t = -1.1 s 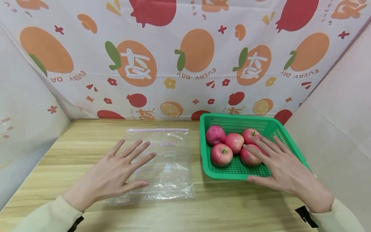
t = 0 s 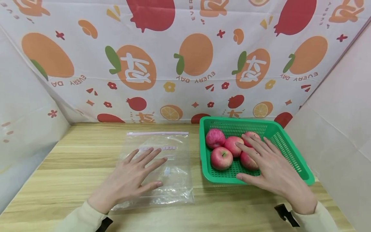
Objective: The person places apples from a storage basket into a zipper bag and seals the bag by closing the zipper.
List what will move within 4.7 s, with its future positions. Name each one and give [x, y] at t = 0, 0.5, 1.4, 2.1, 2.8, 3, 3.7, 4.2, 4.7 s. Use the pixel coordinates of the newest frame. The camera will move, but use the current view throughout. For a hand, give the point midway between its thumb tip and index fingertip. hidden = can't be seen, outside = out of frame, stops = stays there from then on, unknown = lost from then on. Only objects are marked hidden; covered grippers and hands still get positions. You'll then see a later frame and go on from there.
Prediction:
clear zipper bag: [154, 168] [154, 168] [153, 167] [150, 171] [144, 179] [142, 180] [136, 180] [132, 183] [132, 184]
left hand: [155, 172] [160, 176] [164, 189] [159, 199] [150, 205] [150, 204] [141, 209] [152, 191] [163, 180]
right hand: [227, 160] [223, 158] [223, 160] [222, 161] [223, 161] [223, 162] [220, 162] stops

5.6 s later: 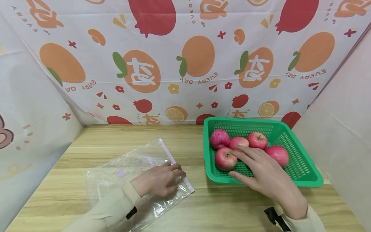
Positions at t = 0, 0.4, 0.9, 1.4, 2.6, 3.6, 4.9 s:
clear zipper bag: [139, 181] [138, 181] [135, 180] [132, 176] [150, 179] [159, 172] [161, 169]
left hand: [170, 182] [168, 184] [166, 182] [160, 177] [162, 187] [153, 167] [142, 154]
right hand: [220, 165] [213, 167] [211, 169] [211, 169] [184, 175] [186, 181] [177, 175]

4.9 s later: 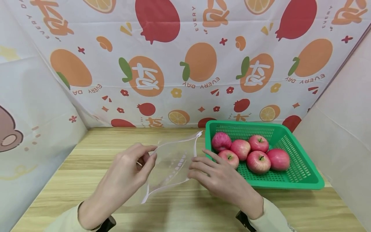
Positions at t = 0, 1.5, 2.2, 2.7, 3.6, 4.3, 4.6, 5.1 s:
clear zipper bag: [165, 169] [161, 158] [164, 159] [162, 156] stops
left hand: [147, 155] [131, 138] [135, 138] [143, 138] [142, 138] [144, 140] [144, 141] [146, 142]
right hand: [181, 175] [185, 167] [193, 164] [199, 159] [210, 142] [210, 134] stops

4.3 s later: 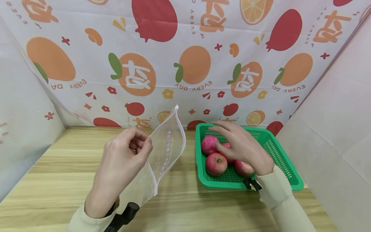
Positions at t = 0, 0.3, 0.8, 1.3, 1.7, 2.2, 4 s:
clear zipper bag: [154, 160] [153, 160] [155, 161] [156, 162] [157, 162] [157, 165] [159, 170]
left hand: [137, 142] [137, 144] [140, 145] [140, 145] [142, 145] [142, 148] [145, 152]
right hand: [203, 137] [201, 137] [200, 138] [198, 142] [199, 143] [198, 144] [202, 144]

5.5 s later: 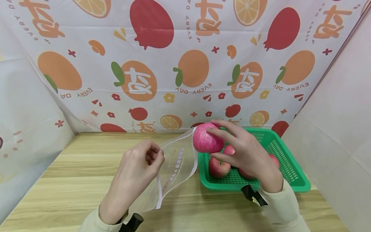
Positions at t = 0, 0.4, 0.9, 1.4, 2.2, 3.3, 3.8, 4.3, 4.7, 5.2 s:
pink striped apple: [208, 139] [202, 141] [195, 148] [191, 153] [165, 178] [161, 179] [158, 178] [156, 179] stops
left hand: [149, 155] [150, 155] [150, 155] [149, 155] [147, 155] [144, 152] [141, 150] [140, 150] stops
right hand: [199, 146] [193, 149] [186, 155] [182, 160] [182, 159] [200, 147] [204, 143] [208, 140] [210, 140] [212, 140]

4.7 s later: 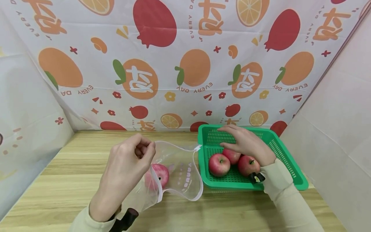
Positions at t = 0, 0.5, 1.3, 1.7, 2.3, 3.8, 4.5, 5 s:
red apple: [232, 154] [232, 154] [232, 154] [232, 154] [231, 153] [233, 147] [233, 141] [231, 142]
right hand: [210, 139] [212, 139] [215, 143] [217, 148] [218, 152] [219, 148] [219, 143] [218, 144]

